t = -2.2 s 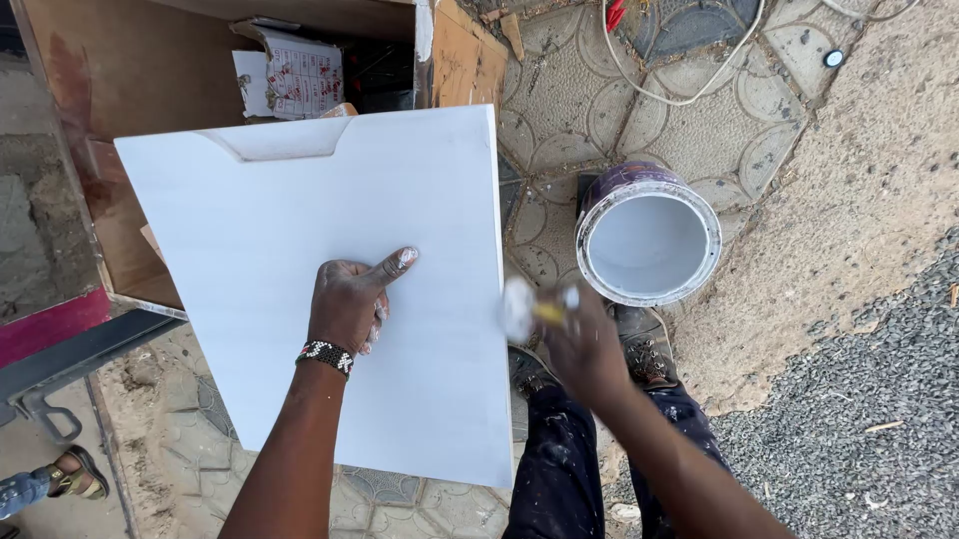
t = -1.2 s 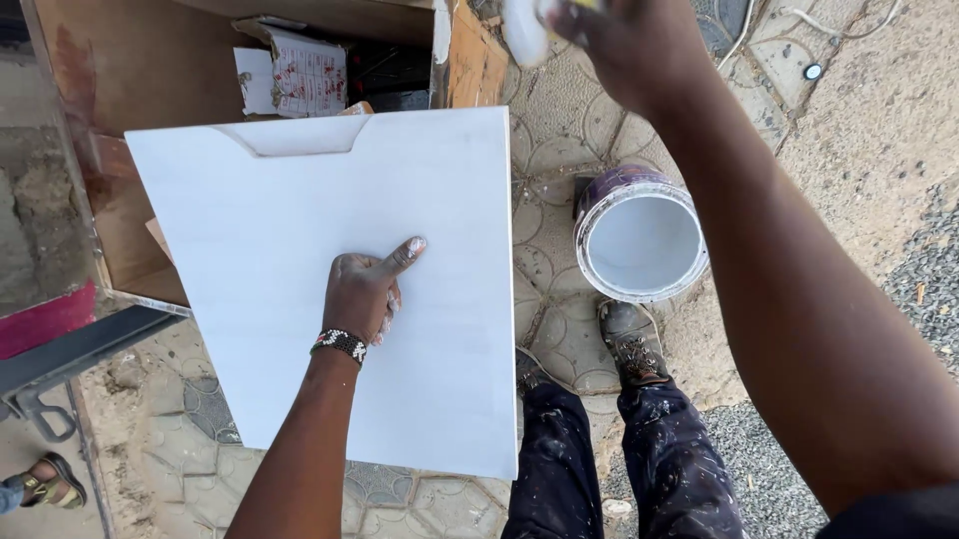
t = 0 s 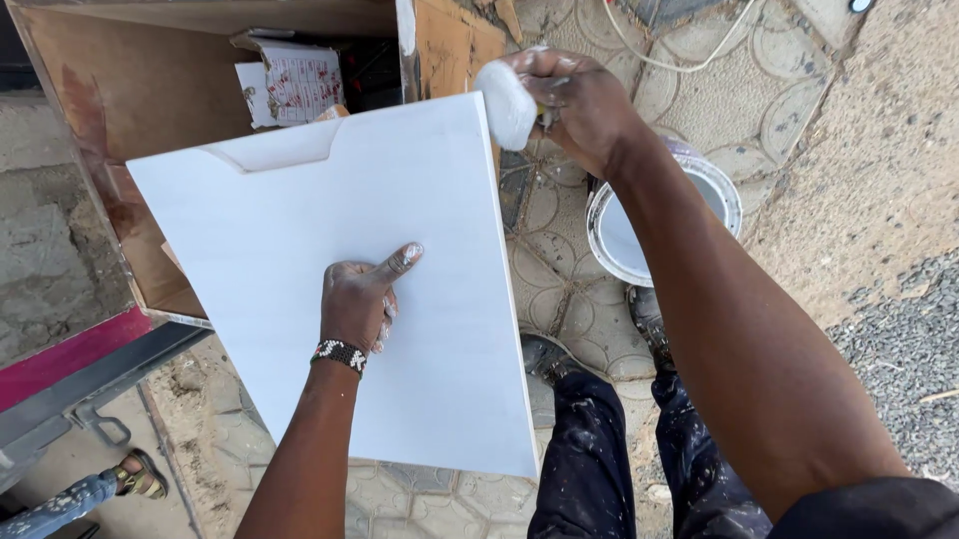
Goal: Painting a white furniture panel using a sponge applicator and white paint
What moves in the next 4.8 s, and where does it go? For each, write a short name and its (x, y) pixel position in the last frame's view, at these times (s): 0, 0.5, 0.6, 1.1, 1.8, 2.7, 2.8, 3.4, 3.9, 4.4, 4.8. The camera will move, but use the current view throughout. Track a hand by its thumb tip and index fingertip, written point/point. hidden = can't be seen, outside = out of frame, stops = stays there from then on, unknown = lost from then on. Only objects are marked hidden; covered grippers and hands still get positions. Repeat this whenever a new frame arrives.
white furniture panel: (357, 284) (355, 281) (354, 283) (348, 293) (359, 337) (351, 332) (350, 334) (343, 329) (338, 304) (367, 321) (362, 334)
sponge applicator with yellow handle: (512, 105) (526, 252) (518, 171) (523, 217) (548, 306) (513, 275) (526, 315) (527, 307) (531, 124) (556, 484) (537, 287)
left hand: (418, 245)/(374, 307) (419, 246)/(377, 309) (418, 247)/(377, 309) (422, 248)/(382, 311) (466, 301)/(418, 290) (448, 297)/(425, 282) (445, 298)/(425, 282) (441, 305)/(424, 289) (481, 310)/(425, 288) (477, 297)/(419, 282) (475, 296)/(417, 283)
right hand: (534, 81)/(511, 83) (520, 225)/(497, 241) (523, 138)/(491, 158) (525, 214)/(535, 207) (552, 296)/(551, 296) (520, 271)/(528, 279) (528, 319)/(531, 322) (558, 339)/(523, 327) (545, 104)/(560, 102) (560, 485)/(568, 463) (550, 306)/(559, 293)

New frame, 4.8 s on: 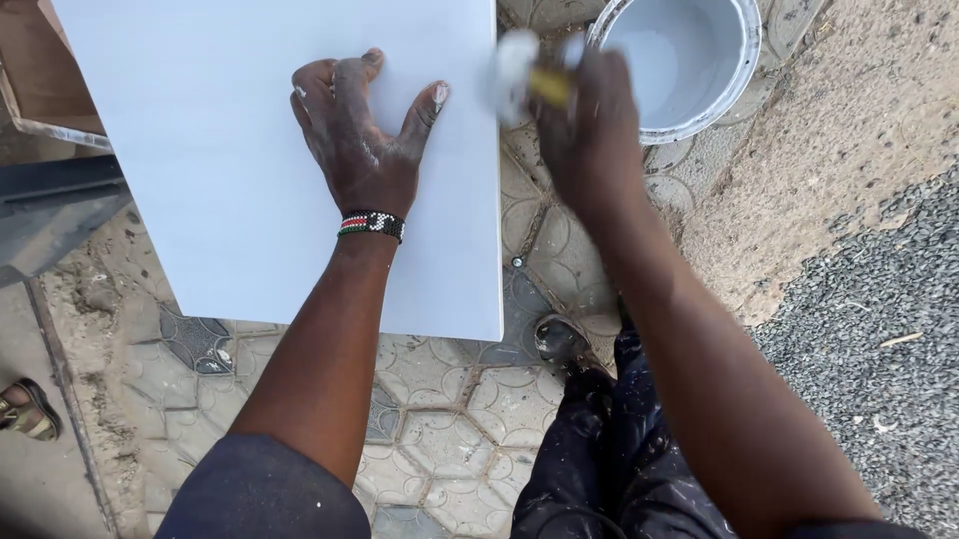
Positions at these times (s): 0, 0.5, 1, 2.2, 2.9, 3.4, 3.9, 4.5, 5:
white furniture panel: (297, 117) (294, 125) (309, 109) (274, 68) (286, 118) (338, 132) (331, 136) (375, 67) (352, 110)
sponge applicator with yellow handle: (524, 79) (551, 220) (522, 321) (544, 247) (506, 295) (589, 341) (495, 406) (620, 322) (577, 386)
left hand: (446, 90)/(376, 66) (447, 97)/(377, 71) (442, 93)/(377, 71) (424, 91)/(380, 72) (411, 108)/(392, 64) (296, 303)/(325, 288) (332, 302)/(349, 279) (324, 280)/(341, 294) (302, 363)/(330, 326)
right hand: (537, 112)/(551, 85) (552, 244)/(565, 220) (535, 301)/(517, 304) (534, 228)/(519, 250) (504, 296)/(509, 285) (592, 297)/(597, 318) (488, 338)/(482, 350) (615, 243)/(598, 278) (562, 337)/(618, 233)

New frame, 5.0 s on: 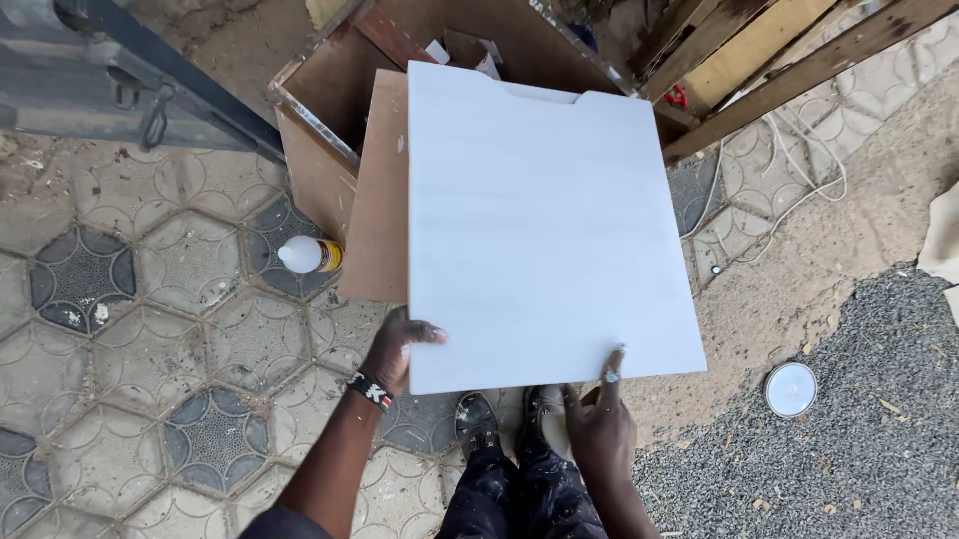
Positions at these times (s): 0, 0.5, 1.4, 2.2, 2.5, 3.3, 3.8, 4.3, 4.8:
white furniture panel: (542, 232) (626, 99) (512, 197) (504, 203) (477, 193) (445, 192) (454, 191) (439, 191) (418, 217)
sponge applicator with yellow handle: (560, 428) (564, 433) (452, 403) (705, 384) (552, 228) (359, 217) (390, 288) (412, 235) (364, 168)
left hand: (436, 333)/(444, 323) (627, 259)/(637, 249) (679, 295)/(693, 252) (582, 308)/(584, 294) (466, 259)/(446, 234) (481, 262)/(448, 249) (478, 258)/(458, 248) (446, 273)/(416, 272) (410, 312)/(410, 322)
right hand: (563, 395)/(617, 350) (561, 337)/(596, 336) (446, 343)/(446, 340) (704, 364)/(685, 369) (560, 221)/(559, 207) (357, 224)/(359, 218) (383, 285)/(379, 281) (413, 219)/(405, 220) (346, 173)/(350, 157)

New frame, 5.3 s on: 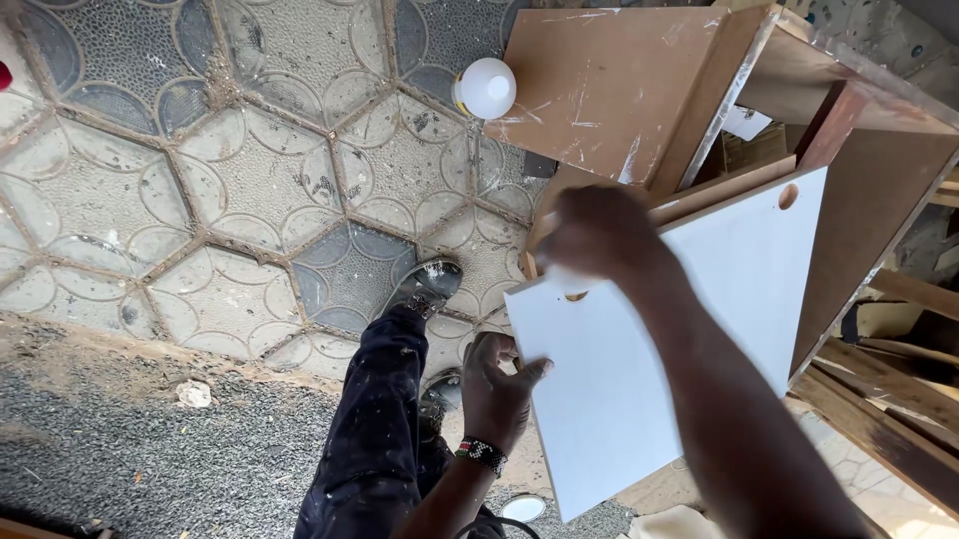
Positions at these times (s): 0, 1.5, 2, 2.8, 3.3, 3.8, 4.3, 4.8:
white furniture panel: (674, 329) (731, 354) (712, 340) (745, 334) (689, 372) stops
sponge applicator with yellow handle: (566, 273) (723, 500) (602, 471) (636, 475) (592, 480) (573, 411) (550, 400) (530, 399)
left hand: (546, 362)/(523, 354) (707, 387)/(703, 369) (670, 404)/(651, 390) (666, 428)/(651, 419) (632, 506)/(634, 500) (583, 474)/(581, 437) (584, 446)/(561, 415) (575, 425)/(549, 404)
right hand: (545, 254)/(563, 234) (724, 511)/(729, 491) (604, 494)/(609, 473) (639, 499)/(635, 477) (602, 488)/(592, 484) (573, 411)/(577, 407) (557, 402)/(558, 399) (541, 402)/(540, 393)

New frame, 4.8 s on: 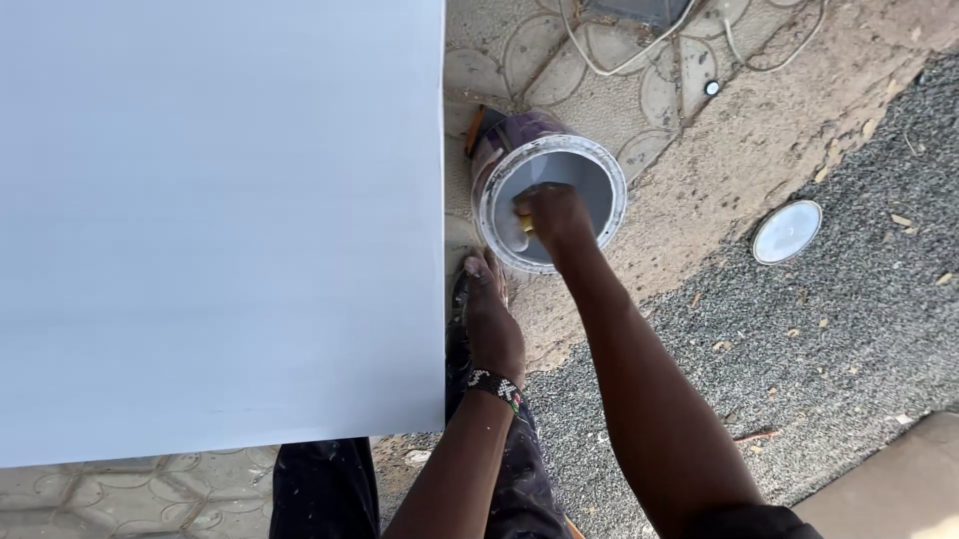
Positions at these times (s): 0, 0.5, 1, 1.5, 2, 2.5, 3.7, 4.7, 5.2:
white furniture panel: (180, 187) (180, 187) (180, 187) (180, 187) (180, 187) (180, 187) (186, 211) (83, 232) (181, 141)
sponge applicator with yellow handle: (515, 226) (523, 214) (522, 231) (523, 215) (574, 268) (570, 322) (367, 452) (419, 491) (420, 434)
left hand: (468, 263)/(474, 246) (460, 270)/(474, 249) (460, 276)/(480, 252) (461, 276)/(477, 253) (534, 350)/(538, 327) (464, 415)/(464, 417) (204, 441)/(189, 450) (233, 447)/(254, 436) (272, 393)/(212, 354)
right hand: (530, 210)/(521, 202) (546, 195)/(527, 197) (542, 208)/(530, 210) (536, 205)/(524, 207) (585, 229)/(590, 245) (598, 311)/(564, 281) (401, 439)/(369, 423) (434, 493)/(414, 450) (428, 454)/(441, 432)

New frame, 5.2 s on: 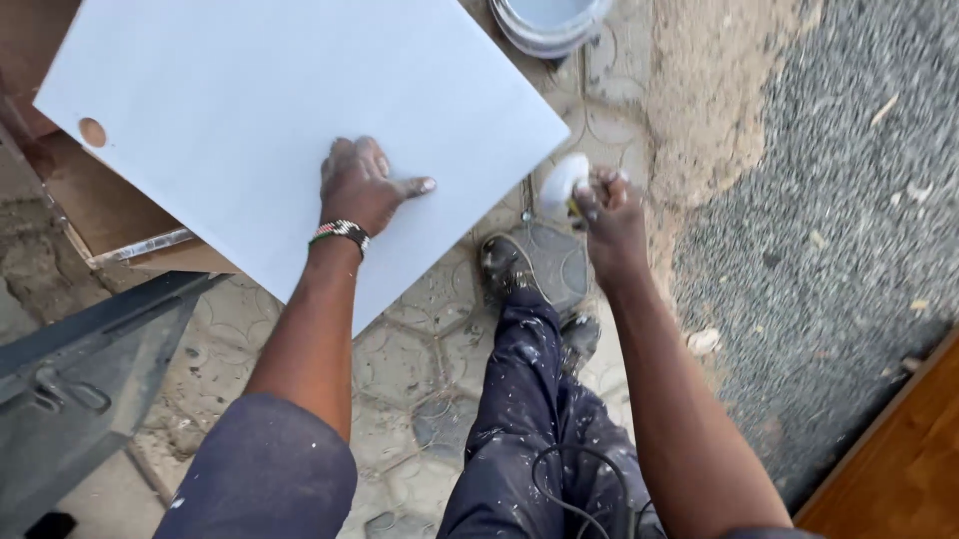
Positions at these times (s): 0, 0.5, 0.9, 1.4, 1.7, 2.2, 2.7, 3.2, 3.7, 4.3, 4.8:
white furniture panel: (307, 97) (310, 129) (316, 124) (315, 129) (319, 132) (316, 130) (327, 140) (320, 135) (310, 137) (324, 126) (316, 117)
sponge applicator with yellow handle: (566, 184) (398, 314) (425, 283) (482, 235) (375, 340) (593, 137) (376, 315) (389, 295) (614, 146) (423, 311) (561, 158)
left hand: (431, 193)/(382, 181) (419, 208)/(370, 174) (413, 222)/(374, 171) (416, 224)/(379, 174) (418, 224)/(383, 173) (414, 231)/(379, 182) (415, 193)/(386, 170) (412, 201)/(382, 179) (415, 215)/(379, 183) (424, 223)/(380, 175) (423, 224)/(379, 176)
right hand: (581, 189)/(586, 176) (405, 313)/(409, 306) (442, 276)/(438, 280) (493, 237)/(495, 240) (391, 334)/(389, 335) (613, 143)/(602, 140) (368, 337)/(376, 331) (384, 313)/(386, 300) (663, 146)/(645, 139) (427, 301)/(429, 302) (581, 159)/(573, 147)

